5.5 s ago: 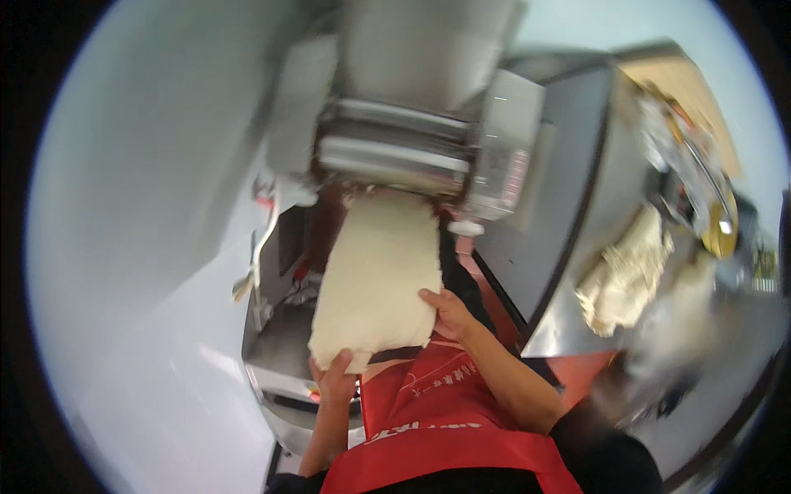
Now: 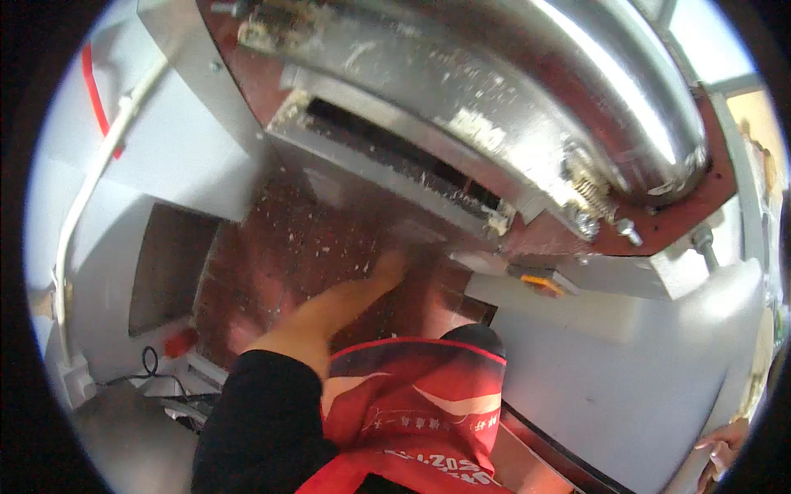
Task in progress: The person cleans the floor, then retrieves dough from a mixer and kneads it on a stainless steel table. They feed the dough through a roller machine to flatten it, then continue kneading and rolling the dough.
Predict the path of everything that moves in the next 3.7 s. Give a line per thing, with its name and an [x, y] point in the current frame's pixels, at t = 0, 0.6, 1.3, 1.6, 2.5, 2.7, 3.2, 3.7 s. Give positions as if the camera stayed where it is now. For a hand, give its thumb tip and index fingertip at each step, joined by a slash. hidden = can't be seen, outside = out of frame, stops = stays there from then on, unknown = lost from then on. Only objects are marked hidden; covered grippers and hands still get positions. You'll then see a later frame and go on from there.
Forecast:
small dough scrap: [499, 221] [491, 263] [464, 365] [520, 386] hidden [768, 326] [777, 293] hidden
left hand: [408, 267]/[401, 264] [490, 247]/[500, 226] [469, 373]/[456, 364] [449, 355]/[450, 351] unknown
right hand: [719, 425]/[705, 436] [716, 446]/[700, 456] unknown

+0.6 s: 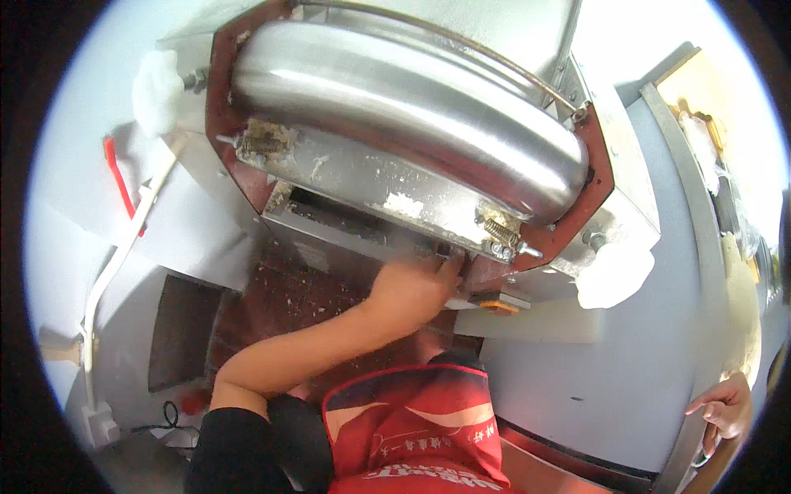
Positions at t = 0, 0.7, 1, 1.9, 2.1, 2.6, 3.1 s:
flattened dough sheet: [739, 303] [739, 303] [739, 303] [739, 303] [739, 303] [745, 330] hidden
small dough scrap: [465, 298] [451, 385] [498, 391] [757, 351] [731, 278] [733, 245] hidden
left hand: [446, 284]/[451, 266] [447, 384]/[437, 380] [435, 377]/[437, 375] [722, 371]/[713, 361] [725, 288]/[722, 273] [734, 274]/[715, 262] unknown

